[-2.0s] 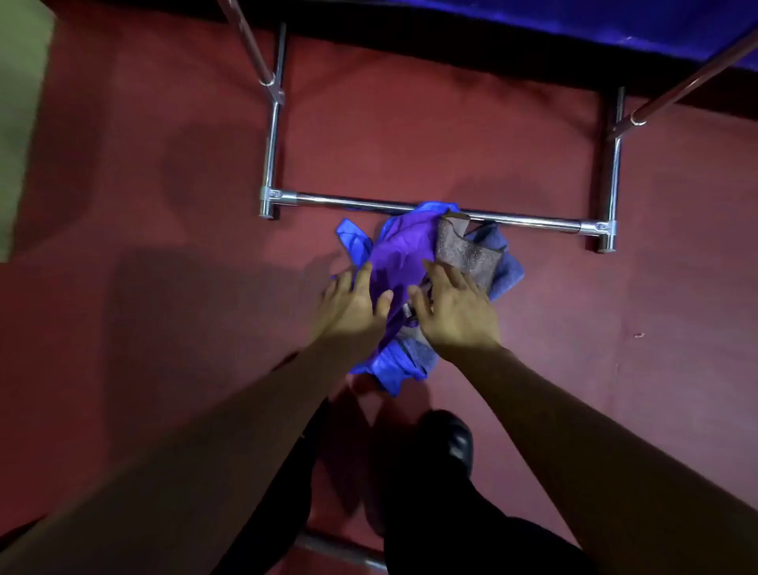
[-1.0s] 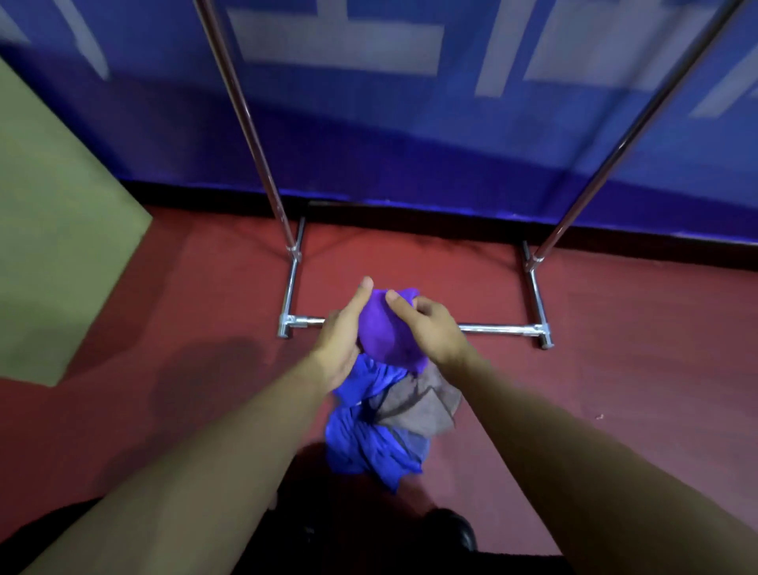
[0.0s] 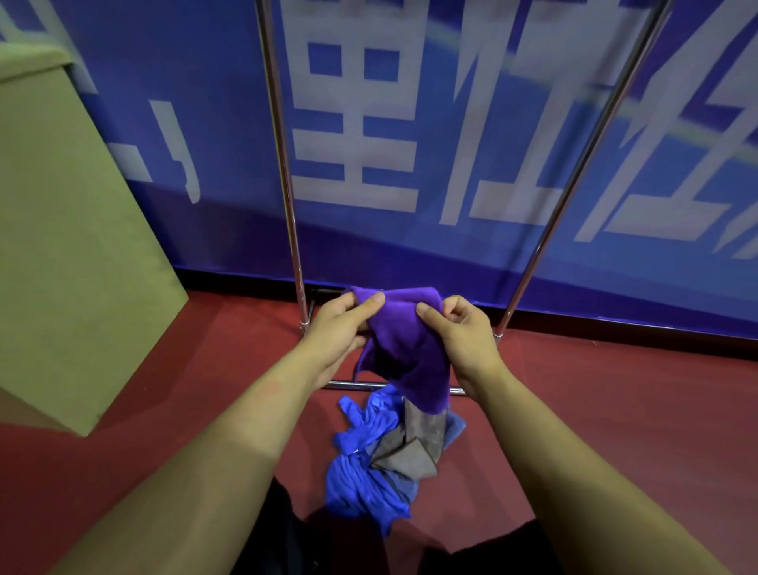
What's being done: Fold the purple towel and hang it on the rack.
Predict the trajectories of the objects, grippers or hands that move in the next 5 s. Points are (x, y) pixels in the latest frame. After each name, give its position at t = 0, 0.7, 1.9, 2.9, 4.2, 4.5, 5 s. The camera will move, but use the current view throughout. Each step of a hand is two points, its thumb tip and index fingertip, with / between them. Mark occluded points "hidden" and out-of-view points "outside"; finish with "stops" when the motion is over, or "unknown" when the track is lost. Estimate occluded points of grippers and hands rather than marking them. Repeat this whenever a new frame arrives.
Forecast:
purple towel: (405, 341) (400, 363) (406, 342) (396, 335) (404, 334) (403, 324) (404, 349)
left hand: (383, 299)/(391, 298) (359, 294)/(382, 298) (320, 308)/(306, 294) (290, 295)/(287, 284) (313, 305)/(283, 270) (311, 302)/(297, 288) (318, 327)/(329, 310)
right hand: (416, 309)/(442, 318) (403, 323)/(396, 324) (497, 301)/(490, 300) (496, 302)/(498, 301) (489, 310)/(522, 287) (491, 318)/(521, 303) (485, 330)/(475, 326)

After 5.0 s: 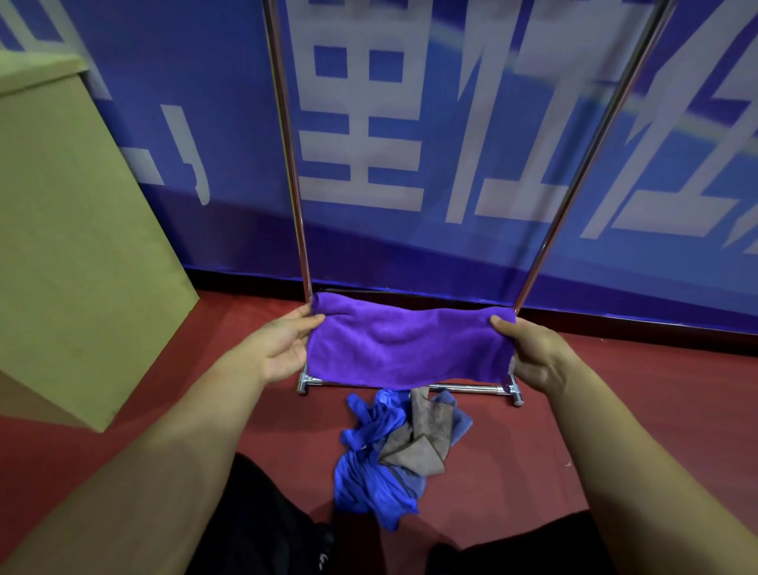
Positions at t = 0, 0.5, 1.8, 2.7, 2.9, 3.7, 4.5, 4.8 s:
purple towel: (410, 345) (404, 343) (411, 315) (363, 353) (325, 379) (395, 398) (398, 349) (389, 343)
left hand: (326, 324)/(336, 307) (304, 303)/(306, 288) (319, 298)/(305, 279) (359, 325)/(359, 311) (365, 341)/(369, 330) (385, 324)/(385, 309) (403, 322)/(413, 324) (394, 305)/(401, 309)
right hand: (491, 326)/(481, 322) (495, 316)/(495, 318) (495, 308)/(514, 291) (458, 357)/(466, 337) (419, 362)/(423, 334) (395, 376)/(392, 375) (446, 298)/(433, 303) (452, 289)/(454, 317)

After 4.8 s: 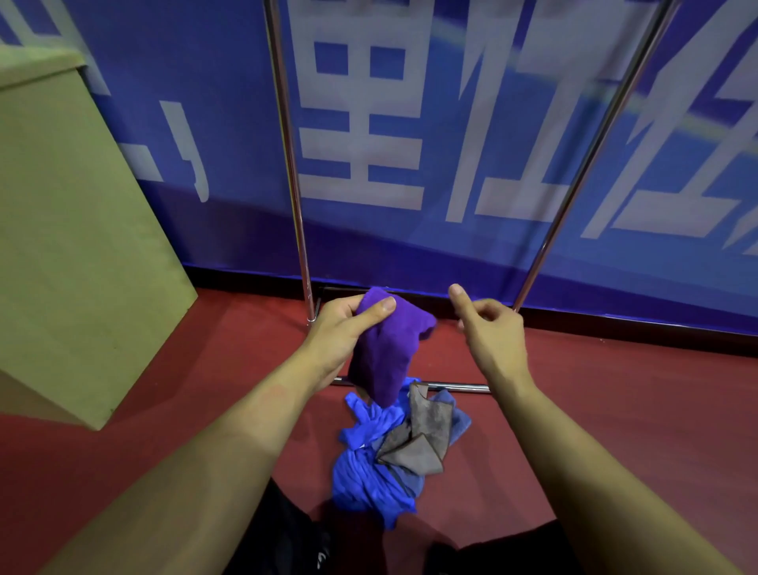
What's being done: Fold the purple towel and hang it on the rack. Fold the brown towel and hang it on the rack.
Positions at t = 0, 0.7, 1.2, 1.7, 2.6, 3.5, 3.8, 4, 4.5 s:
purple towel: (388, 341) (394, 347) (426, 289) (417, 297) outside outside (335, 3) stops
left hand: (394, 304)/(400, 308) (385, 297)/(379, 287) (419, 309)/(406, 279) (412, 317)/(412, 275) outside (325, 14)/(331, 6) (326, 97)/(320, 75) (342, 190)/(340, 174) (370, 366)/(365, 359)
right hand: (452, 287)/(454, 316) (406, 317)/(415, 321) (426, 293)/(408, 298) (421, 290)/(408, 294) outside outside (367, 67)/(381, 54) (371, 166)/(380, 156) (403, 368)/(412, 357)

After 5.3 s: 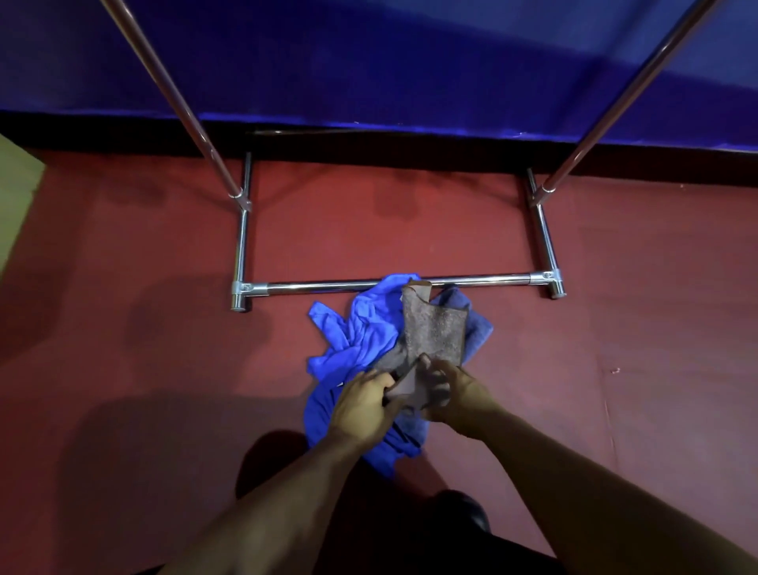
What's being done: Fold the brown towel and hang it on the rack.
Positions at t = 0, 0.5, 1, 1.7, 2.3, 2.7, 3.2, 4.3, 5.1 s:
brown towel: (426, 346) (421, 378) hidden hidden hidden hidden hidden hidden hidden
left hand: (407, 396)/(395, 399) (412, 318)/(401, 328) (252, 225)/(387, 298) (224, 224)/(261, 255) (271, 344)/(387, 439) (99, 263)/(217, 248) outside/(71, 228) unknown
right hand: (423, 423)/(430, 367) (417, 313)/(447, 324) (288, 343)/(300, 343) (437, 320)/(409, 401) unknown

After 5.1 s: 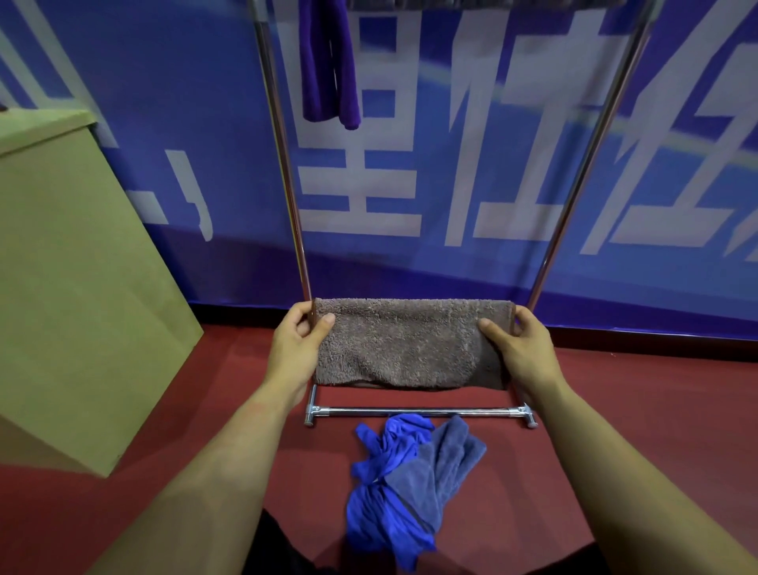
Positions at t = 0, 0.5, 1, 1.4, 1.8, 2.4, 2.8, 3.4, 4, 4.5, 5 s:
brown towel: (411, 343) (412, 341) (408, 335) (408, 345) (409, 332) (411, 338) (413, 337) (388, 386) (401, 405) (402, 416) (401, 390)
left hand: (335, 317)/(327, 309) (339, 328)/(325, 298) (334, 317)/(317, 293) (334, 320)/(335, 311) (336, 312)/(330, 302) (341, 325)/(330, 308) (341, 321)/(317, 300) (376, 353)/(372, 333) (406, 373)/(408, 355) (384, 339)/(378, 322) (390, 325)/(404, 351)
right hand: (481, 322)/(486, 315) (475, 329)/(492, 303) (480, 325)/(493, 298) (482, 322)/(479, 317) (491, 308)/(493, 304) (479, 322)/(491, 306) (481, 319)/(512, 303) (455, 364)/(466, 333) (402, 419)/(401, 387) (403, 408)/(402, 405) (413, 353)/(406, 348)

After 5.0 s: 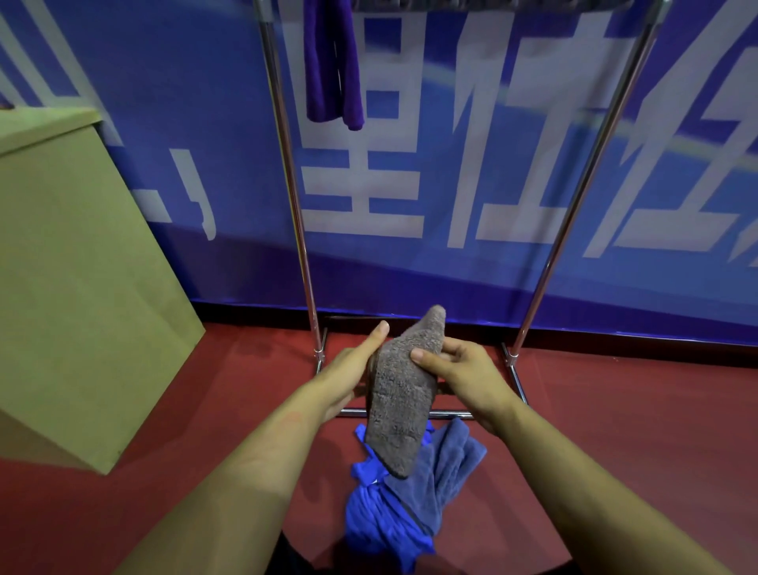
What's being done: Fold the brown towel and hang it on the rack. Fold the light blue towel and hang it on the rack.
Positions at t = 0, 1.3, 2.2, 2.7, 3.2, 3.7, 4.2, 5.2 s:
brown towel: (402, 391) (394, 378) (423, 348) (412, 312) (427, 33) outside (389, 18) hidden
left hand: (391, 326)/(405, 353) (410, 338)/(415, 338) (424, 345)/(424, 315) (388, 326)/(403, 291) (385, 80)/(386, 15) (357, 15)/outside (376, 60)/(374, 46) (381, 396)/(374, 380)
right hand: (414, 355)/(407, 350) (399, 376)/(410, 338) (429, 334)/(414, 338) (427, 324)/(416, 322) (464, 71)/(447, 36) outside (400, 33)/(400, 20) (429, 394)/(438, 378)

